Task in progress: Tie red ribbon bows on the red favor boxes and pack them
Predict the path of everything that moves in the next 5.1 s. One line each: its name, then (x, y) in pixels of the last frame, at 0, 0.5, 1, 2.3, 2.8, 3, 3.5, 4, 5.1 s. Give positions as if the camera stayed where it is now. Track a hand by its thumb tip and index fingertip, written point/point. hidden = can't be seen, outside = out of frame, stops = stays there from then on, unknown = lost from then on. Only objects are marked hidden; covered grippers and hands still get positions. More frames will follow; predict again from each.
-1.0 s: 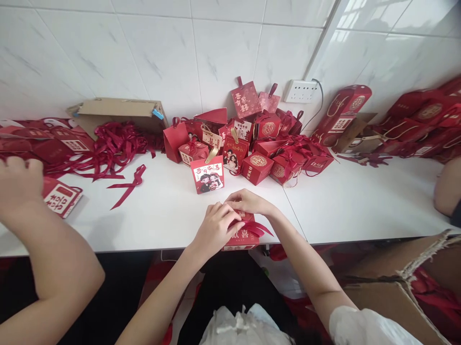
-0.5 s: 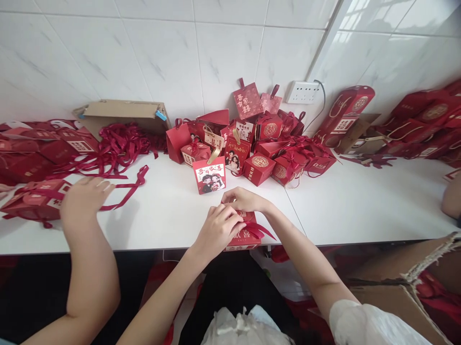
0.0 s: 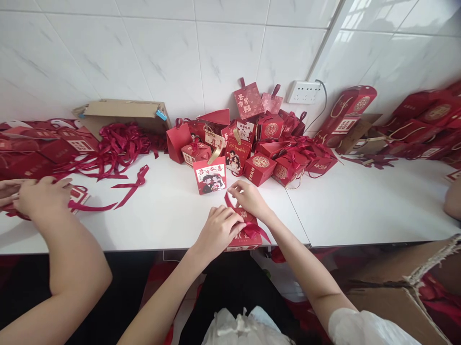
red favor box with red ribbon bow: (244, 233) (244, 229) (243, 230) (243, 228) (241, 228) (241, 227) (241, 229) (241, 228) (232, 215)
left hand: (244, 223)/(241, 225) (243, 221)/(241, 224) (243, 222)/(240, 224) (237, 225)/(245, 209) (225, 220)/(218, 234) (228, 229)/(222, 230) (226, 219)/(214, 231) (225, 220)/(216, 232) (221, 216)/(227, 208)
right hand: (229, 190)/(230, 193) (258, 222)/(265, 231) (252, 211)/(255, 213) (250, 224)/(256, 228) (257, 217)/(261, 230) (257, 218)/(261, 230) (258, 221)/(261, 229) (260, 221)/(266, 231) (220, 236)/(212, 230)

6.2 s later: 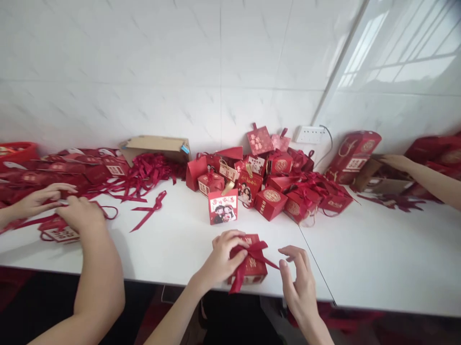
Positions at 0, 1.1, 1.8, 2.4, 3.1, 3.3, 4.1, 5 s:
left hand: (244, 250)/(248, 248) (244, 248)/(246, 251) (246, 246)/(245, 249) (246, 248)/(246, 252) (248, 248)/(247, 252) (248, 248)/(247, 252) (239, 239)/(236, 237) (232, 241)/(231, 244)
right hand: (284, 261)/(278, 256) (239, 312)/(239, 316) (240, 284)/(234, 283) (236, 290)/(232, 295) (269, 256)/(273, 272) (271, 272)/(277, 287) (258, 243)/(260, 252) (267, 246)/(265, 253)

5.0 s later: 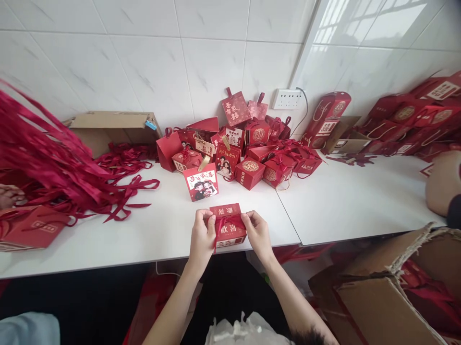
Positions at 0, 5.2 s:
left hand: (213, 214)/(212, 217) (217, 234)/(211, 225)

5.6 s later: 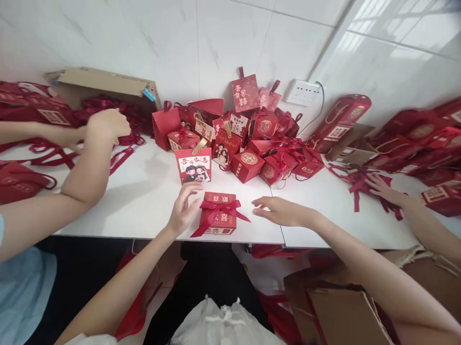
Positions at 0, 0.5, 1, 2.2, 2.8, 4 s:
red favor box with red ribbon bow: (218, 214) (221, 215) (222, 217) (223, 214) (274, 226) hidden
left hand: (200, 200)/(203, 193) (221, 207)/(228, 211) (224, 214)/(229, 210) (210, 206)/(207, 213) (260, 226)/(251, 236) (344, 310)/(372, 309)
right hand: (254, 205)/(254, 206) (230, 225)/(234, 242) (228, 236)/(227, 253) (220, 234)/(241, 192) (262, 241)/(311, 212) unknown

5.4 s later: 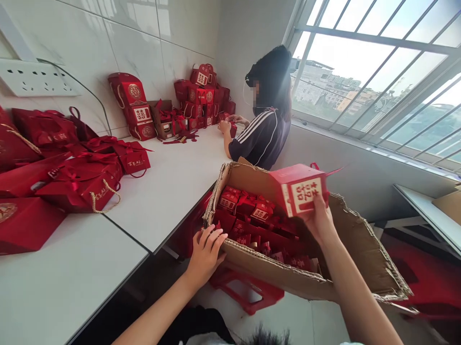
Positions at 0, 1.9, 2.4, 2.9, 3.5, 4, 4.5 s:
right hand: (310, 194)/(304, 187) (105, 246)/(110, 241) outside outside outside outside outside

